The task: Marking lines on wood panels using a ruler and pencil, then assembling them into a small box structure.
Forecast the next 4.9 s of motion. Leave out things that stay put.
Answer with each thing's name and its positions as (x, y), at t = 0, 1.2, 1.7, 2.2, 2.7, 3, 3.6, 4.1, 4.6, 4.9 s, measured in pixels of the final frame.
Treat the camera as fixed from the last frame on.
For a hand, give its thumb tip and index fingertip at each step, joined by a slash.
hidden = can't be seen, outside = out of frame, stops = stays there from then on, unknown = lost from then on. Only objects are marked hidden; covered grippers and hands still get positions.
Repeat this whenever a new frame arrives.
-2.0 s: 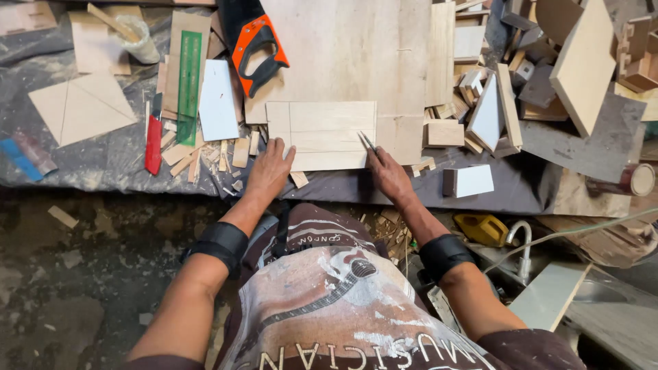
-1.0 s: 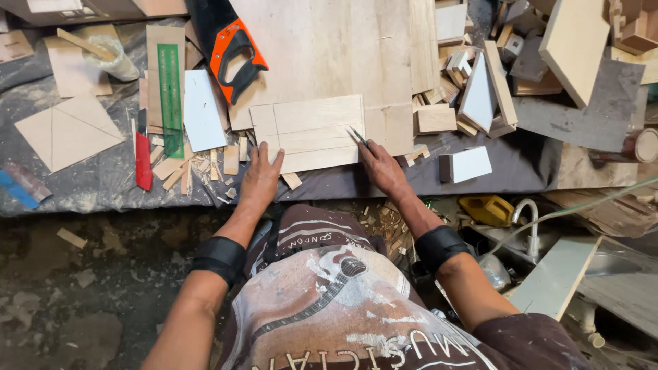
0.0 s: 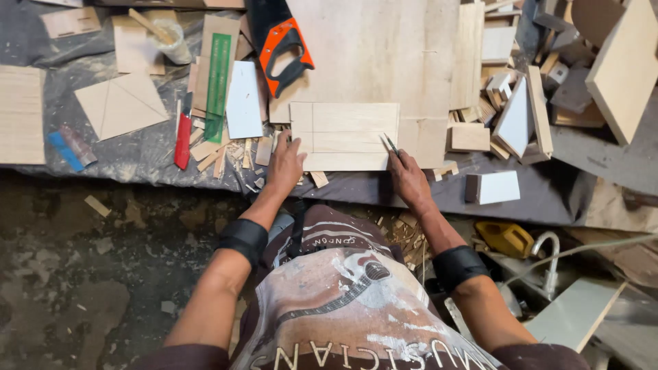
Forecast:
left hand: (306, 159)/(301, 142) (298, 141)/(290, 128) (297, 141)/(290, 129) (298, 140)/(291, 126) (301, 152)/(299, 139) (302, 176)/(297, 142) (298, 136)/(290, 126) (298, 132)/(290, 126) (292, 127)/(297, 100) (293, 135)/(294, 104)

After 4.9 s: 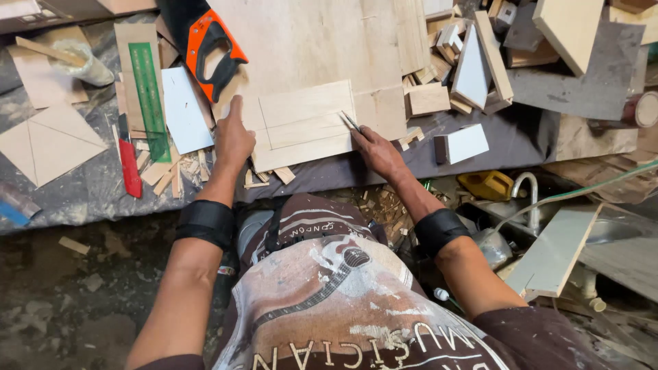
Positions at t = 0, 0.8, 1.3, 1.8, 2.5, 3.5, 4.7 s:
dark pencil: (352, 122) (356, 114) (348, 117) (264, 84) (246, 86) (339, 73) (293, 82)
left hand: (247, 130)/(240, 98) (280, 163)/(252, 121) (281, 144)/(285, 116) (288, 136)/(288, 119) (282, 135)/(286, 115) (274, 140)/(289, 109) (280, 140)/(289, 115)
right hand: (363, 149)/(354, 129) (352, 148)/(355, 126) (354, 146)/(349, 127) (276, 88)/(271, 80) (261, 85)/(258, 86) (343, 75)/(340, 73) (285, 81)/(289, 81)

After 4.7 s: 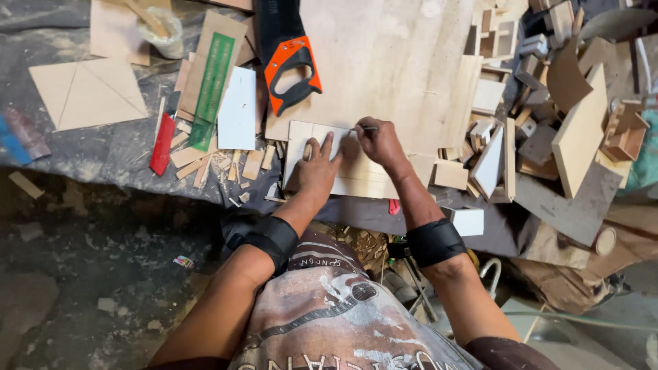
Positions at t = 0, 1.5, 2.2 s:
dark pencil: (365, 128) (297, 127) (304, 126)
right hand: (359, 126)/(361, 126) (291, 133)/(297, 131) (296, 129)/(295, 125)

